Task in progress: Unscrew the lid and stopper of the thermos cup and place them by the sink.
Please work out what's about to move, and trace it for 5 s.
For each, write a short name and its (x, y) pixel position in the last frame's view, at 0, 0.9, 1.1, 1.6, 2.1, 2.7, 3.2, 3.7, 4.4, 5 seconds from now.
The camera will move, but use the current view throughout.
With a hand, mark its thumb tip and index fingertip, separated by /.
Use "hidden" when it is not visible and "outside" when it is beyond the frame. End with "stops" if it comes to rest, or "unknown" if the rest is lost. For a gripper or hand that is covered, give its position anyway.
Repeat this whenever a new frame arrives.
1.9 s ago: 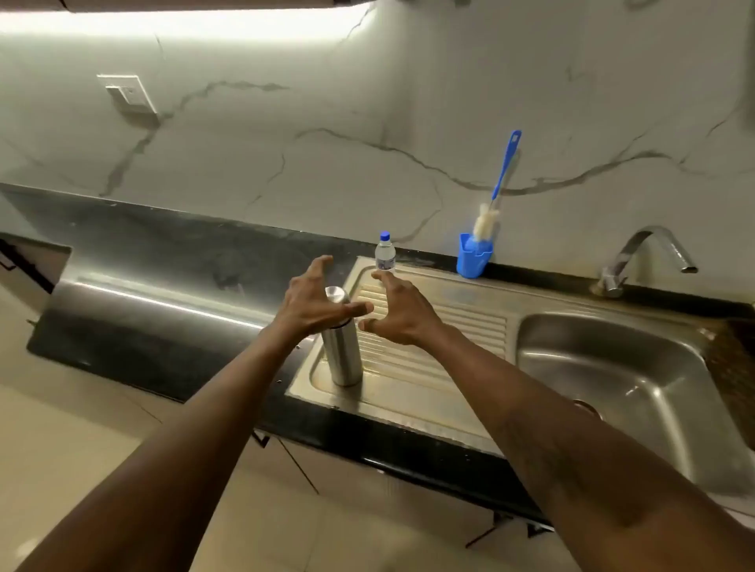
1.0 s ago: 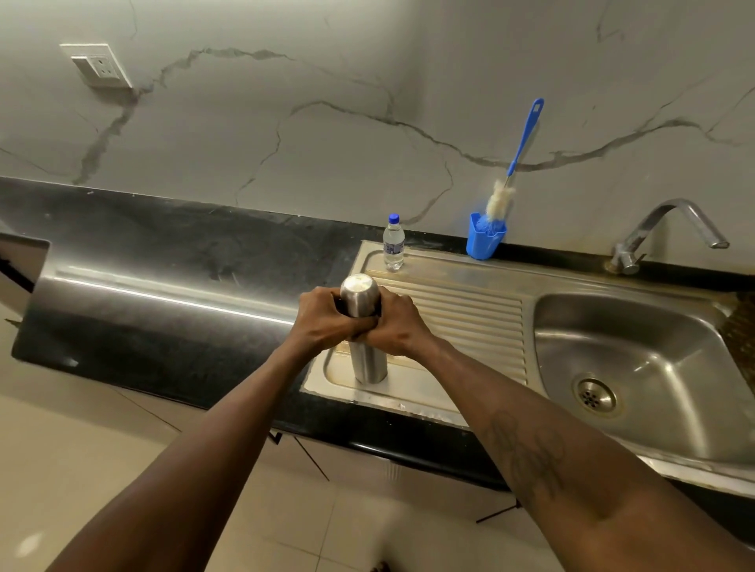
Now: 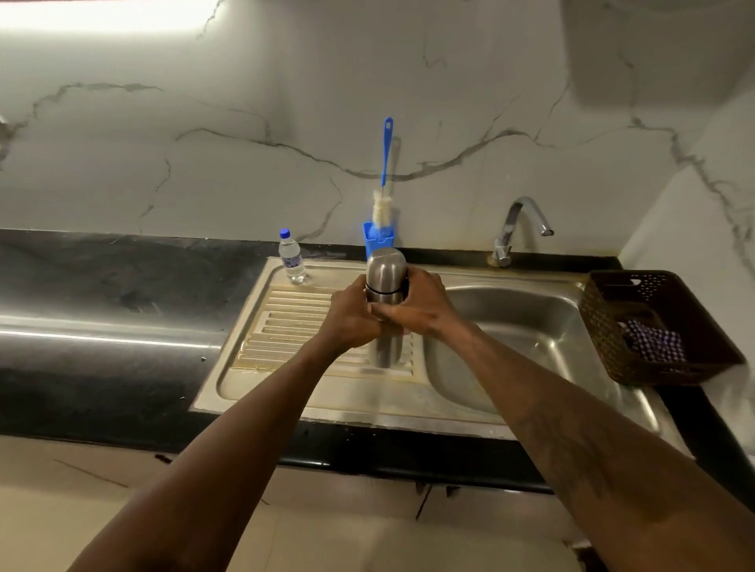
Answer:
stainless steel thermos body: (386, 330) (372, 309) (346, 310) (306, 302) (305, 305) (298, 308) (274, 314) (248, 320) (254, 319) (270, 318)
steel thermos lid: (386, 271) (393, 258) (371, 258) (321, 246) (318, 245) (311, 252) (305, 229) (299, 308) (294, 312) (300, 313)
black thermos stopper: hidden hidden hidden hidden hidden hidden (277, 267) (233, 281) (238, 285) (265, 278)
left hand: (404, 328)/(384, 288) (387, 310)/(376, 292) (364, 308)/(356, 288) (329, 297)/(314, 285) (327, 298)/(315, 281) (320, 303)/(308, 285) (290, 309)/(279, 295) (263, 314)/(246, 294) (267, 319)/(252, 292) (288, 310)/(271, 290)
right hand: (367, 306)/(384, 281) (371, 273)/(385, 255) (355, 277)/(363, 256) (300, 266)/(326, 251) (295, 256)/(321, 248) (296, 266)/(315, 254) (295, 254)/(306, 228) (296, 329)/(296, 294) (291, 334)/(295, 295) (291, 257)/(291, 266)

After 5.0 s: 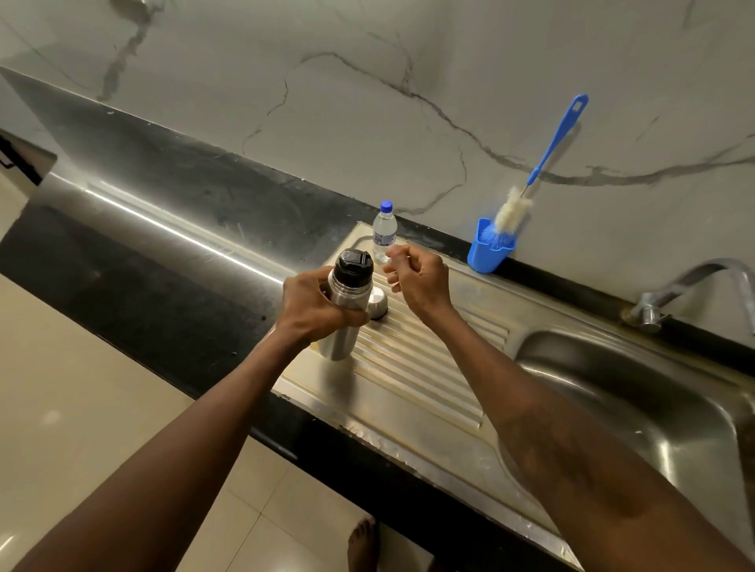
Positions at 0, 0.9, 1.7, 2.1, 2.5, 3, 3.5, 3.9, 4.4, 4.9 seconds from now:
stainless steel thermos body: (344, 320) (363, 354) (345, 338) (337, 335) (343, 338) (336, 340) (326, 332) (312, 333) stops
black thermos stopper: (353, 267) (385, 277) (372, 279) (372, 278) (375, 272) (371, 279) (366, 261) (373, 291) (365, 330) (358, 331)
left hand: (367, 313)/(354, 282) (376, 350)/(382, 308) (367, 330)/(358, 301) (362, 331)/(354, 303) (367, 333)/(360, 304) (360, 336)/(352, 310) (349, 337)/(342, 305) (329, 337)/(324, 305) stops
right hand: (389, 249)/(385, 259) (356, 278)/(392, 279) (369, 307)/(343, 268) (374, 302)/(352, 277) (351, 285)/(382, 281) (350, 304)/(357, 272) (358, 288)/(351, 245) (361, 301)/(383, 272) (350, 341)/(369, 329) (348, 347)/(370, 348)

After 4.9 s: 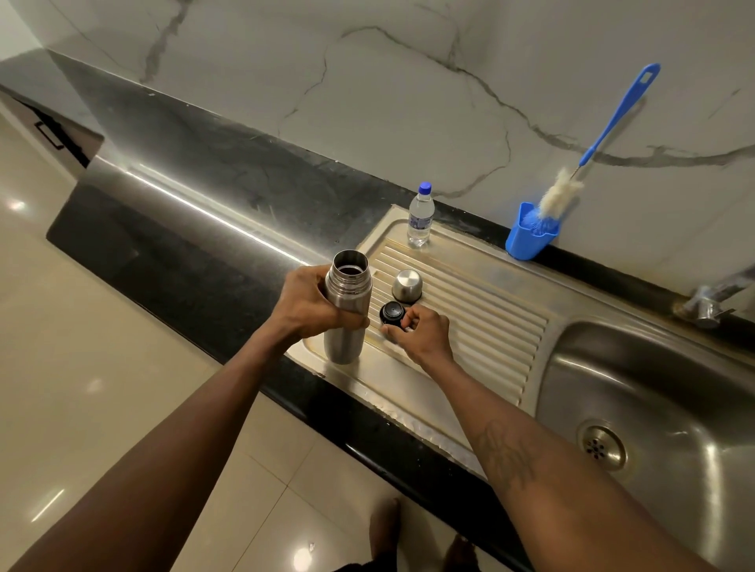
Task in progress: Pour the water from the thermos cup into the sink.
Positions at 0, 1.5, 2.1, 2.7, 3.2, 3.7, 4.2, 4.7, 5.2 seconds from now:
stainless steel thermos body: (347, 311) (620, 397) (599, 417) (590, 415) (591, 414) (592, 412) (600, 410) (616, 410) (615, 408)
left hand: (367, 317)/(359, 286) (678, 412)/(653, 367) (646, 429)/(614, 395) (643, 430)/(605, 402) (649, 430)/(605, 406) (655, 422)/(612, 406) (660, 415)/(615, 397) (683, 417)/(636, 399) (684, 411)/(639, 393)
right hand: (382, 329)/(405, 331) (602, 393)/(629, 388) (608, 407)/(596, 404) (607, 402)/(582, 399) (606, 404)/(588, 402) (619, 400)/(591, 395) (642, 402)/(603, 393) (662, 400)/(613, 390) (662, 398)/(611, 391)

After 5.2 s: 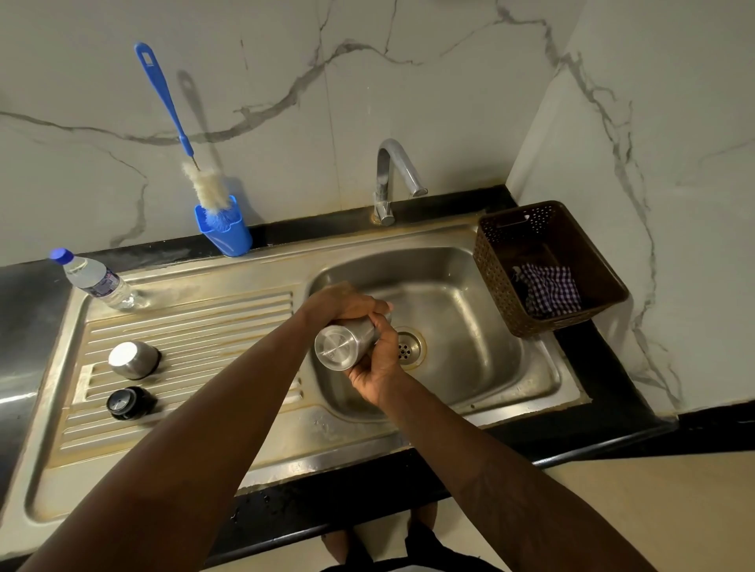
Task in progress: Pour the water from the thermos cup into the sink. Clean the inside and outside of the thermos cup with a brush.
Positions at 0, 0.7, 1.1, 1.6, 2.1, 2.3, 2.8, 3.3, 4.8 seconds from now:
stainless steel thermos body: (352, 337) (357, 321) (361, 311) (348, 304) (281, 292) (249, 287) (197, 262) (191, 250) (262, 304)
blue and white bottle brush: (193, 159) (193, 159) (193, 159) (193, 159) (193, 159) (193, 159) (193, 159) (193, 159) (371, 156)
left hand: (388, 305)/(360, 312) (384, 308)/(360, 291) (384, 305)/(358, 279) (370, 303)/(337, 276) (303, 290)/(272, 265) (271, 281)/(241, 258) (221, 255)/(189, 234) (213, 245)/(182, 225) (298, 297)/(269, 273)
right hand: (368, 308)/(347, 324) (347, 322)/(350, 312) (346, 335)/(357, 303) (367, 305)/(355, 288) (301, 267)/(292, 263) (261, 249)/(258, 248) (202, 192)/(213, 190) (168, 161)/(199, 150) (383, 132)/(359, 158)

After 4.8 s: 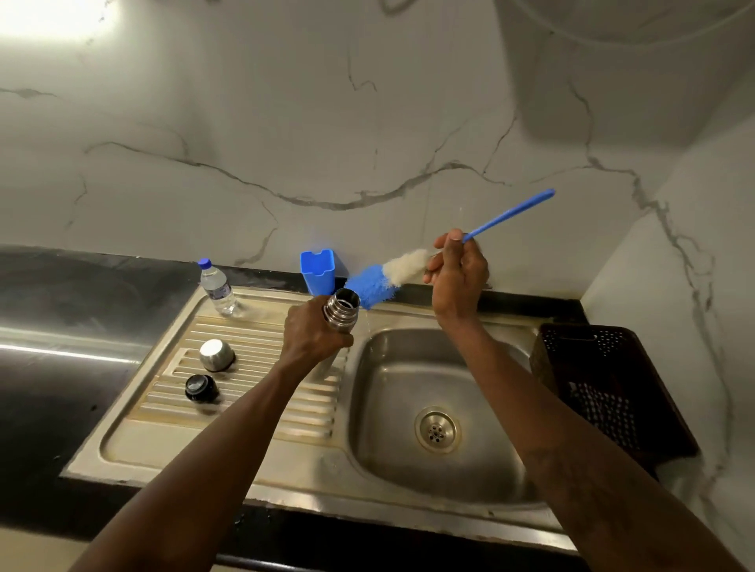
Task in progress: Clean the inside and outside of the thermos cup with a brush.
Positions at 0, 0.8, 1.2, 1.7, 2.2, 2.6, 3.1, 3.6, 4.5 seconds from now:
stainless steel thermos body: (327, 340) (328, 337) (323, 336) (338, 323) (314, 319) (320, 323) (330, 318) (321, 303) (332, 292)
blue and white bottle brush: (446, 248) (481, 247) (456, 235) (407, 268) (369, 295) (387, 307) (390, 307) (384, 319) (402, 304)
left hand: (356, 343)/(340, 317) (357, 341)/(341, 314) (357, 337)/(341, 310) (382, 321)/(370, 284) (356, 330)/(349, 300) (364, 335)/(361, 305) (363, 331)/(366, 299) (355, 323)/(361, 292) (368, 319)/(374, 287)
right hand: (460, 233)/(436, 247) (507, 228)/(479, 248) (472, 209)/(450, 238) (413, 249)/(402, 271) (394, 291)/(407, 301) (416, 312)/(408, 298) (406, 308)/(410, 319) (393, 323)/(395, 341) (410, 312)/(413, 329)

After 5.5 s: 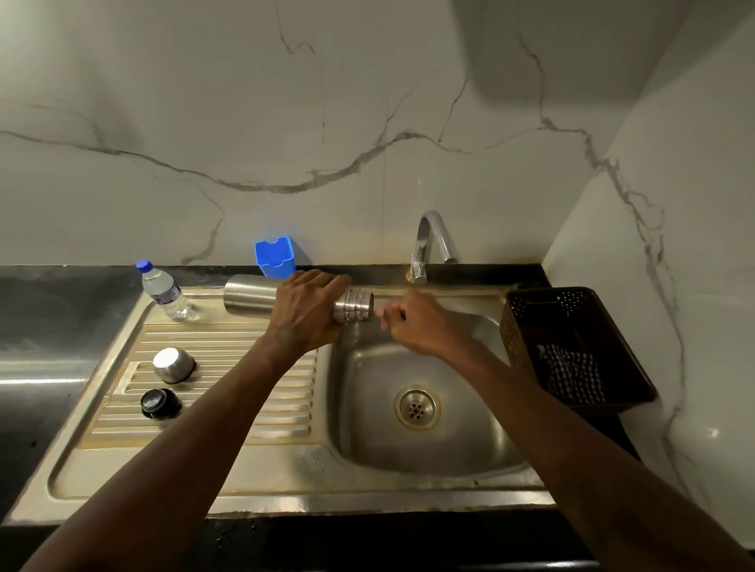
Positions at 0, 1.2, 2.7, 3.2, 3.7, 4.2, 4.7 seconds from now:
stainless steel thermos body: (297, 300) (305, 298) (313, 304) (312, 302) (331, 323) (321, 324) (322, 297)
blue and white bottle brush: (373, 309) (375, 306) (379, 308) (395, 297) (385, 315) (379, 321) (387, 312)
left hand: (339, 325)/(341, 289) (349, 314)/(347, 281) (353, 316)/(352, 284) (352, 315)/(348, 280) (368, 339)/(372, 312) (358, 340)/(360, 313) (362, 309)/(356, 284)
right hand: (380, 315)/(384, 332) (384, 304)/(390, 324) (382, 309)/(392, 331) (396, 289)/(414, 311) (397, 311)/(408, 315) (396, 316)/(409, 320) (391, 311)/(399, 322)

